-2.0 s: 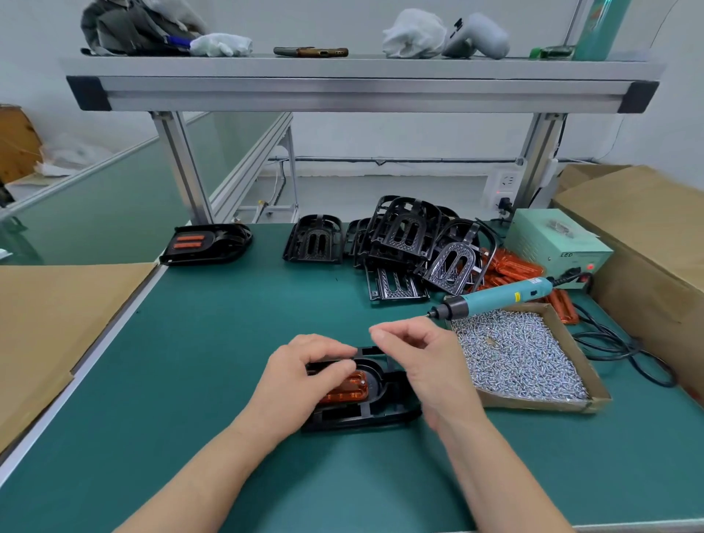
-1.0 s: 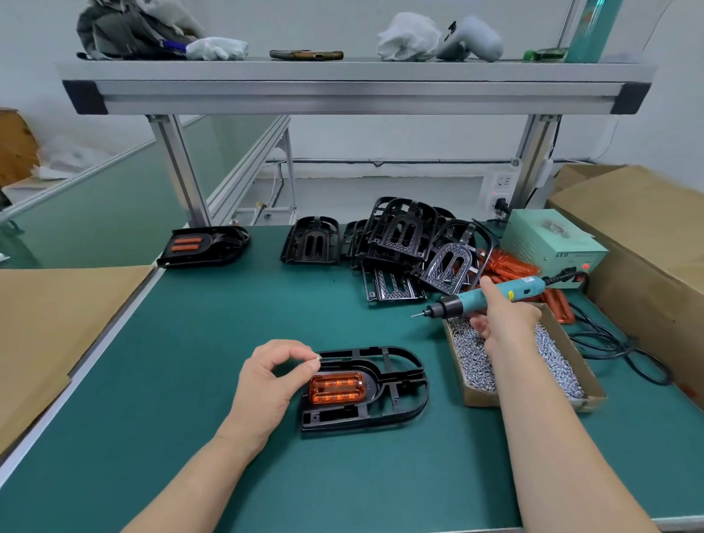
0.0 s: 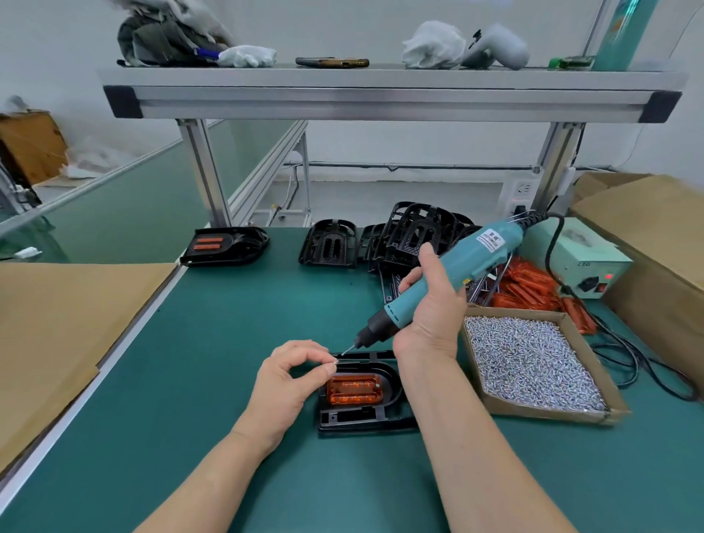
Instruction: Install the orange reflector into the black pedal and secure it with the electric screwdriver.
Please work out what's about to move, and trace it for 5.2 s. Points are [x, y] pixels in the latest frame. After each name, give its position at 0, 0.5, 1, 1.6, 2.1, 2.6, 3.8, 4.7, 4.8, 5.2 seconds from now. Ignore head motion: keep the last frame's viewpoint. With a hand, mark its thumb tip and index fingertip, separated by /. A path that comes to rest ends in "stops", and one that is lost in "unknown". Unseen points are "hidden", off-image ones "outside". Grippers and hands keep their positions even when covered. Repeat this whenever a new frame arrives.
teal electric screwdriver: [445, 275] [429, 284] [430, 285] [430, 287] [429, 290] [420, 282] [384, 274] [378, 279] [369, 279] [391, 287]
left hand: [338, 367]/[335, 366] [333, 365]/[333, 365] [334, 368]/[333, 366] [331, 368]/[329, 363] [328, 366]/[327, 362] [331, 373]/[330, 368] [326, 395]/[331, 345] [353, 431]/[331, 324] [354, 430]/[336, 328] [352, 432]/[328, 326]
right hand: [418, 248]/[429, 259] [406, 257]/[413, 270] [408, 260]/[414, 274] [410, 261]/[417, 274] [410, 263]/[417, 275] [395, 262]/[401, 275] [349, 266]/[359, 280] [342, 279]/[351, 294] [334, 282]/[345, 297] [354, 280]/[362, 291]

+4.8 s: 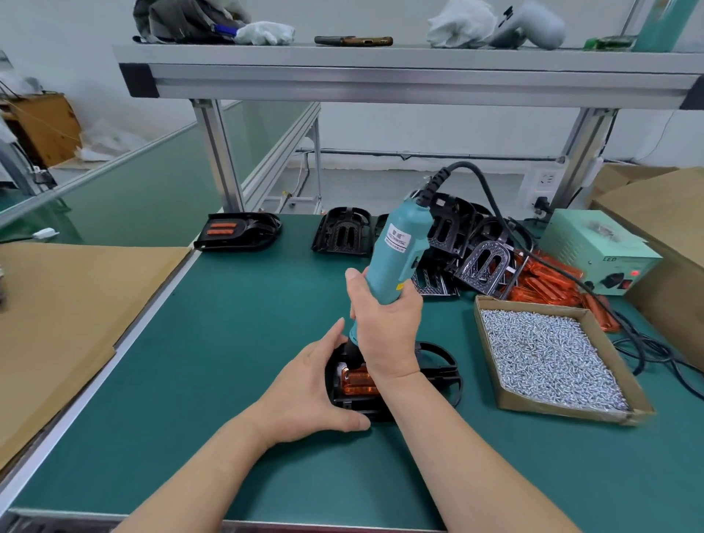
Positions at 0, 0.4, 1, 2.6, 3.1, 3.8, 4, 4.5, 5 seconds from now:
teal electric screwdriver: [389, 269] [413, 278] [453, 257] [556, 322] [557, 330] stops
black pedal with orange reflector: [387, 384] [388, 382] [388, 384] [389, 372] [374, 344] [321, 289] [294, 269] [315, 283] [331, 268]
left hand: [367, 421]/[351, 318] [366, 422]/[342, 315] [367, 423]/[344, 317] [365, 413]/[340, 312] [358, 392]/[325, 307] [292, 301]/[295, 305] [270, 283]/[271, 285] [281, 269]/[287, 280] [292, 283]/[286, 274]
right hand: [352, 271]/[362, 286] [373, 270]/[381, 281] [416, 235]/[423, 250] [493, 328]/[507, 314] [410, 321]/[409, 320] [365, 294]/[372, 281] [360, 298]/[357, 288] [348, 304]/[346, 275] [368, 284]/[358, 307]

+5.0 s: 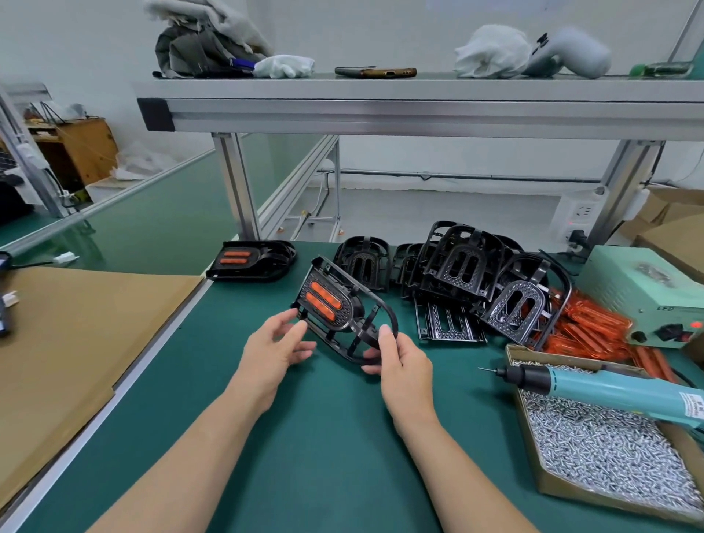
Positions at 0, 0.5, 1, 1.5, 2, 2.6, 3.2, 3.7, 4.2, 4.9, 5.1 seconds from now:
black pedal with orange reflector: [344, 311] [317, 302] [250, 267] [247, 268] [248, 276] stops
black pedal frame: [362, 264] [362, 264] [362, 264] [362, 264] [362, 264] [362, 264] [362, 264] [364, 275] [371, 303] [349, 336] [343, 341]
left hand: [303, 322]/[297, 311] [291, 325]/[294, 328] [232, 290]/[230, 287] [238, 293]/[239, 287] [235, 296]/[234, 288] [328, 361]/[327, 372] [323, 351]/[322, 367] [324, 351]/[320, 352] [327, 350]/[316, 337] [354, 367]/[318, 334] [336, 370]/[310, 330]
right hand: [384, 328]/[372, 352] [386, 323]/[369, 344] [378, 345]/[366, 342] [375, 346]/[364, 338] [376, 348]/[365, 339] [369, 329]/[368, 310] [370, 316]/[378, 288] [379, 326]/[382, 295] [404, 347]/[396, 328] [368, 406]/[354, 388] [354, 421]/[337, 403]

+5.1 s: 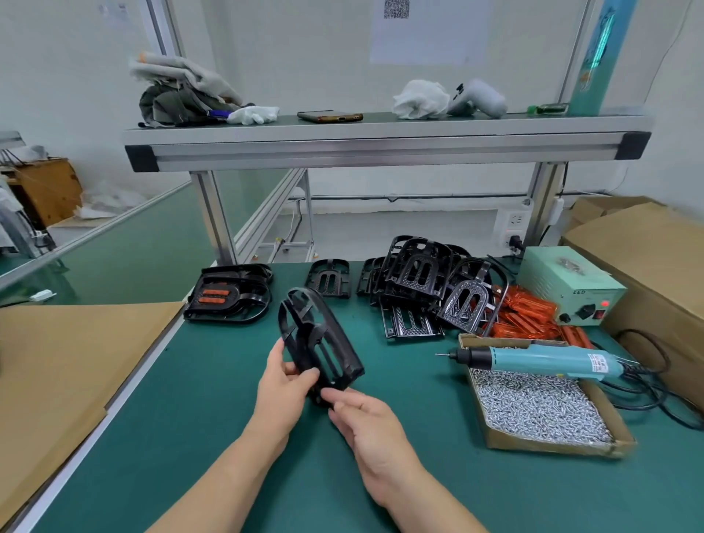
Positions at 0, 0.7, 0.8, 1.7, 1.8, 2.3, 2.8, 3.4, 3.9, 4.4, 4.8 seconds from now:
black pedal frame: [320, 342] [349, 398] [351, 405] [355, 410] [357, 410] [360, 413] [363, 416] [357, 420] stops
orange reflector: hidden hidden hidden hidden hidden [588, 337] [438, 299] [343, 366] [340, 373] [344, 374] [370, 368]
left hand: [316, 369]/[291, 337] [321, 378]/[334, 357] [325, 383]/[339, 363] [331, 387]/[345, 369] [332, 387]/[346, 370] [335, 389]/[348, 373] [336, 381]/[343, 357] [345, 404]/[342, 350] [338, 395]/[333, 354] [342, 396]/[331, 356] [325, 399]/[337, 354]
right hand: [333, 408]/[317, 393] [467, 300]/[454, 291] [501, 287]/[492, 281] [560, 327]/[569, 325] [559, 328]/[572, 321] [575, 307]/[583, 300] [447, 311]/[437, 292] [345, 376]/[341, 397] [364, 369]/[363, 341] [370, 371]/[360, 346] [383, 351]/[368, 338]

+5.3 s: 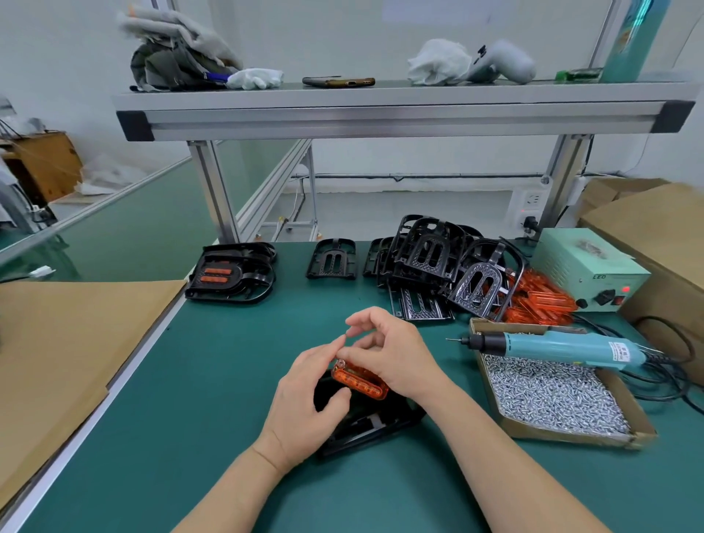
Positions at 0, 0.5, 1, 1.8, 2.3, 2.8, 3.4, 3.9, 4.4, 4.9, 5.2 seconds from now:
orange reflector: [360, 379] [365, 381] [350, 364] [355, 364] [350, 401] [353, 404] [354, 406] [352, 407] stops
left hand: [345, 391]/[347, 341] [368, 397]/[359, 345] [357, 385]/[340, 349] [340, 369]/[333, 345] [306, 376]/[318, 367] [340, 402]/[344, 396] [344, 417]/[340, 408] [317, 417]/[338, 381] [305, 408]/[339, 383] [321, 396]/[338, 382] [320, 395]/[338, 381]
right hand: [339, 352]/[346, 325] [338, 362]/[347, 334] [381, 370]/[368, 336] [365, 377]/[361, 351] [358, 408]/[352, 381] [362, 414]/[357, 387] [361, 404]/[353, 387] [362, 402]/[350, 387] [358, 406]/[346, 392] [344, 411]/[338, 396] [344, 396]/[341, 397]

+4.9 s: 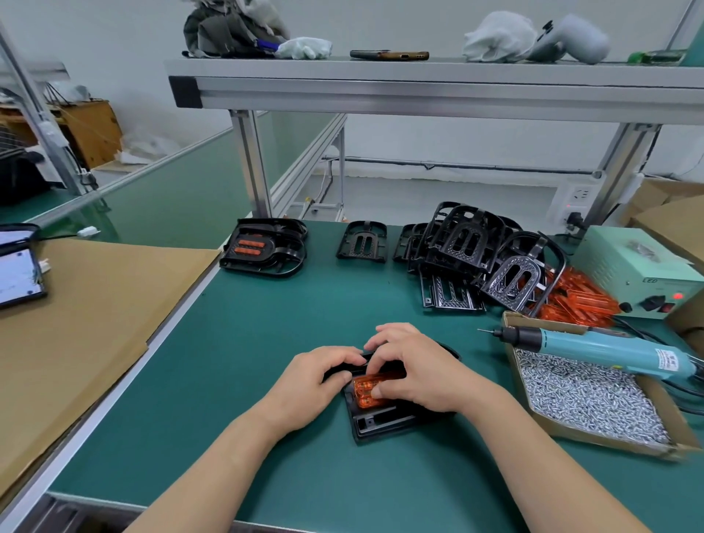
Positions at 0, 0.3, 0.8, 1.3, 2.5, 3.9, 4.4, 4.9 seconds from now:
black pedal frame: [399, 393] [398, 393] [400, 392] [400, 393] [425, 384] [423, 391] stops
orange reflector: [377, 391] [377, 391] [373, 391] [381, 391] [395, 387] stops
small silver screw: hidden hidden hidden hidden hidden [417, 347] [394, 355] [398, 359]
left hand: [346, 373]/[364, 361] [345, 372]/[364, 360] [348, 373]/[367, 362] [357, 381]/[370, 351] [405, 427]/[420, 367] [418, 349]/[413, 348] [389, 356]/[395, 358] [392, 359]/[400, 362]
right hand: [369, 389]/[364, 375] [369, 375]/[366, 375] [358, 378]/[367, 379] [410, 376]/[398, 365] [523, 378]/[536, 385] [447, 338]/[449, 351] [587, 341]/[578, 341] [607, 310]/[589, 320]

